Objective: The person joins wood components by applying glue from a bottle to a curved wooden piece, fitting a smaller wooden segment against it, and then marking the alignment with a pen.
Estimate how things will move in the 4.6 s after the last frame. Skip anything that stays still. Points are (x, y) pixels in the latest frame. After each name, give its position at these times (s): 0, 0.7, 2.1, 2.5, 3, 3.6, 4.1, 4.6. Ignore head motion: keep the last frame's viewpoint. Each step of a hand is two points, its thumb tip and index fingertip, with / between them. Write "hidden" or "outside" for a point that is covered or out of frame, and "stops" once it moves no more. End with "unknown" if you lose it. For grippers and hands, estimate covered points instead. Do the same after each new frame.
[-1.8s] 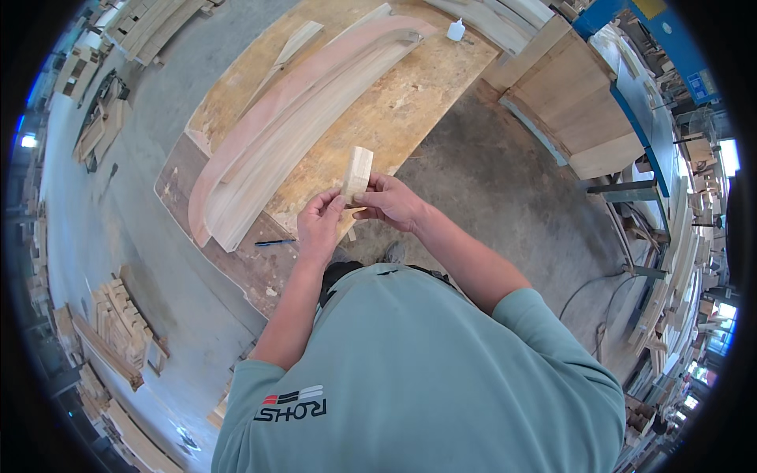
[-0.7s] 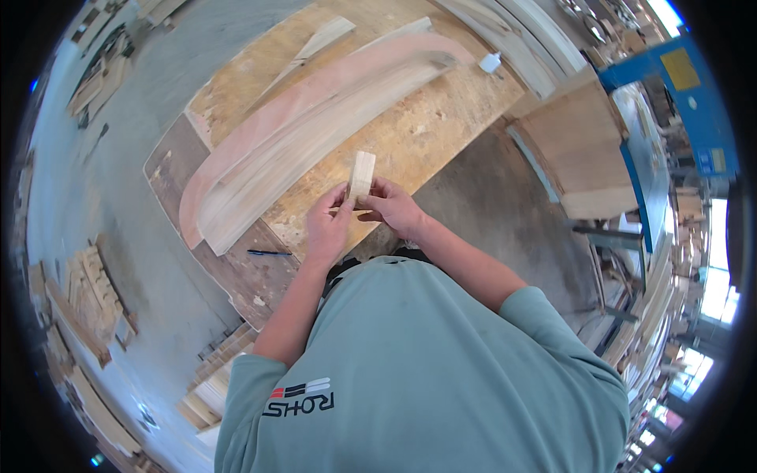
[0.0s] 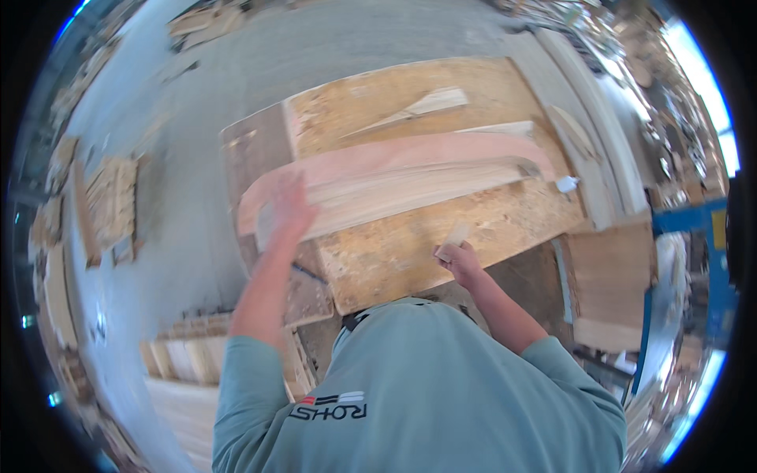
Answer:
small curved wooden block: (452, 242) (479, 196) hidden (318, 312) (363, 309) (364, 315) (393, 279) (503, 253)
long pinkish curved wooden template: (396, 153) (415, 182) (503, 236) (448, 231) (426, 259) (418, 263) (419, 253) (472, 241)
left hand: (316, 206)/(300, 171) (291, 261)/(285, 220) (468, 255)/(464, 229) (310, 334)/(319, 281) (330, 306)/(343, 302) (337, 308)/(345, 308) (358, 291)/(361, 296) (489, 259)/(485, 251)
right hand: (442, 247)/(440, 242) (458, 181)/(454, 185) outside (345, 291)/(341, 284) (376, 296)/(372, 293) (370, 301)/(370, 299) (408, 287)/(404, 269) (514, 257)/(513, 246)

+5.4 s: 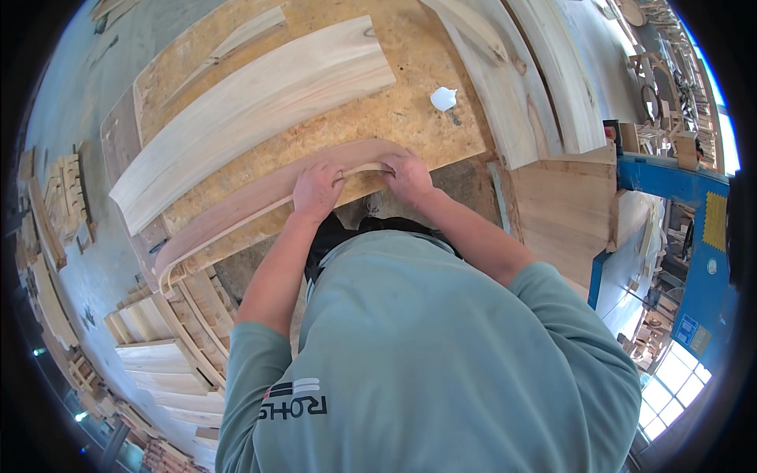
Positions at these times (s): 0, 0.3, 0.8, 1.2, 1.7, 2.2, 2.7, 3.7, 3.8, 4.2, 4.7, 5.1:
left hand: (342, 179)/(339, 172) (343, 179)/(340, 170) (339, 178)/(338, 171) (340, 178)/(339, 170) (340, 178)/(337, 173) (340, 178)/(338, 173) (339, 178)/(338, 173) (340, 176)/(339, 172) (342, 176)/(339, 172) (341, 176)/(337, 172) (352, 189)/(351, 189) (366, 163)/(372, 168)

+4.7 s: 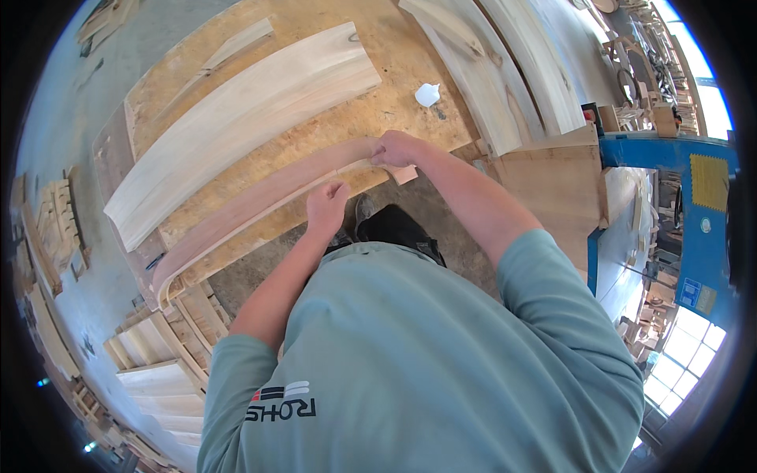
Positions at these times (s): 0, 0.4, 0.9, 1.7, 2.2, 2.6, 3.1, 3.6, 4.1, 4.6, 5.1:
small white glue bottle: (427, 95) (427, 95) (427, 95) (427, 95) (427, 95) (427, 95) (427, 95) (427, 95) (420, 90) (366, 140) (348, 149)
left hand: (347, 188)/(345, 190) (357, 163)/(363, 169) (355, 166)/(360, 169) (358, 167)/(361, 171) (358, 166)/(362, 170) (353, 175)/(358, 173) (354, 174)/(360, 171) (352, 177)/(356, 177) (354, 176)/(360, 177) (361, 171)/(366, 170) (362, 175)/(366, 174)
right hand: (372, 163)/(374, 159) (372, 166)/(373, 164) (366, 168)/(370, 170) (368, 169)/(371, 171) (366, 171)/(370, 173) (365, 171)/(369, 171) (366, 172)/(370, 173) (387, 168)/(388, 166) (415, 105)/(418, 98) (376, 150)/(366, 149) (358, 157)/(353, 156)

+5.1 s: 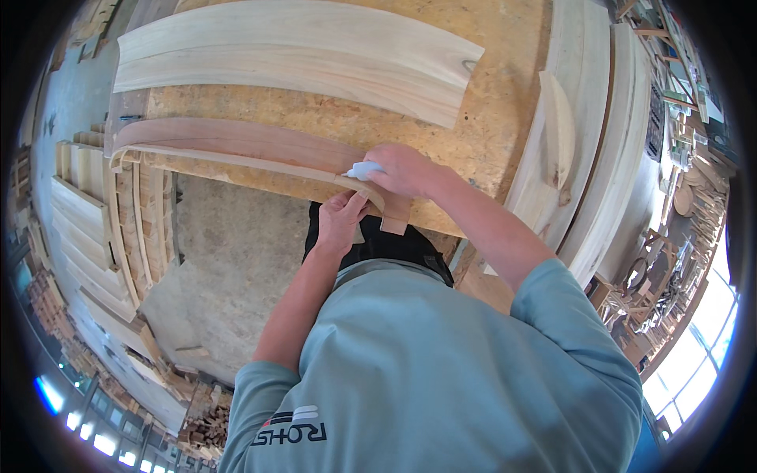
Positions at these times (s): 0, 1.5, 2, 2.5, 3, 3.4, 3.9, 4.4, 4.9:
small curved wooden block: (367, 193) (359, 188) (359, 185) (364, 178) (373, 180) (362, 180) (367, 186) (359, 185) (357, 176)
long pinkish curved wooden template: (254, 143) (272, 145) (268, 145) (260, 138) (260, 136) (249, 138) (223, 137) (241, 141) (249, 136)
small white glue bottle: (365, 170) (490, 151) stops
left hand: (361, 190)/(367, 187) (352, 187)/(352, 188) (353, 187)/(350, 187) (365, 182)/(351, 190) (373, 181)/(362, 191) (350, 172)/(334, 137) (347, 185)/(350, 146) (337, 177)/(338, 142) (336, 172)/(342, 135)
right hand: (371, 175)/(368, 167) (469, 147)/(481, 138) (476, 167)/(498, 153) (375, 196)/(391, 159) (376, 194)/(395, 161) (377, 192)/(391, 168) (383, 201)/(392, 172) (374, 199)/(385, 170) (369, 192)/(389, 165)

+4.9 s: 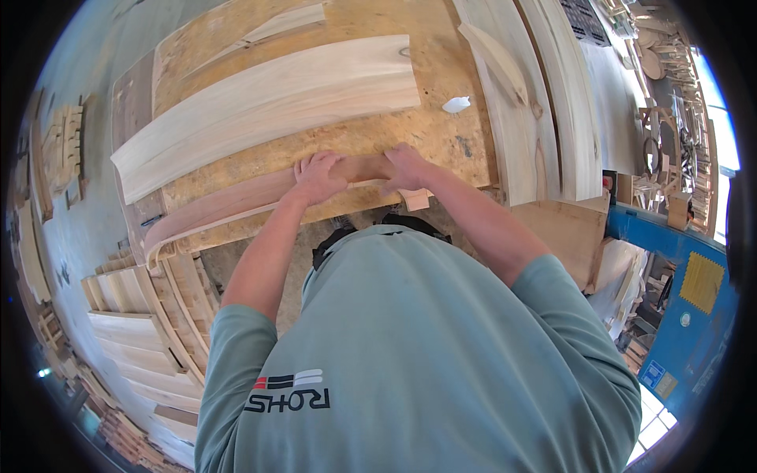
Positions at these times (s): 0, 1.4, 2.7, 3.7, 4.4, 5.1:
small curved wooden block: (369, 183) (365, 195) (382, 172) (370, 182) (384, 182) (381, 170)
long pinkish curved wooden template: (266, 192) (272, 196) (296, 197) (294, 209) (226, 214) (278, 190)
left hand: (351, 186)/(341, 158) (354, 200)/(341, 167) (260, 208)/(251, 208) (263, 204)/(248, 213) (273, 216)/(269, 199) (269, 205)/(269, 189)
right hand: (384, 191)/(389, 164) (376, 204)/(386, 173) (417, 187)/(439, 177) (379, 190)/(375, 180) (395, 197)/(392, 172) (390, 185)/(395, 156)

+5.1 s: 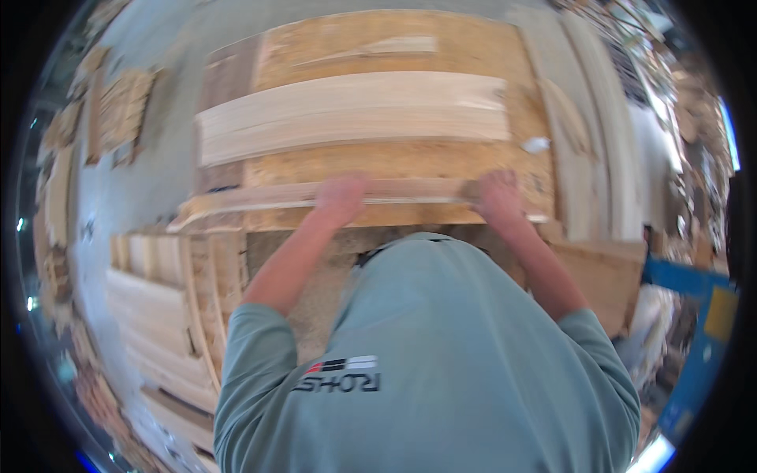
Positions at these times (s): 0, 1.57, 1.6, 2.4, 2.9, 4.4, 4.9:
small curved wooden block: (471, 190) (489, 201) (490, 202) (498, 188) (491, 169) (471, 175) (382, 145)
long pinkish curved wooden template: (373, 190) (384, 187) (384, 187) (390, 196) (405, 178) (372, 202) (272, 153)
left hand: (359, 203)/(362, 189) (234, 213)/(237, 212) (235, 214)/(237, 213) (252, 220)/(254, 198) (307, 213)/(304, 182) (262, 225)/(273, 221) (82, 154)/(98, 148)
right hand: (474, 206)/(482, 181) (498, 229)/(512, 208) (499, 229)/(514, 208) (533, 206)/(539, 208) (521, 179)/(533, 172) (507, 154)/(501, 164) (436, 168)/(436, 167)

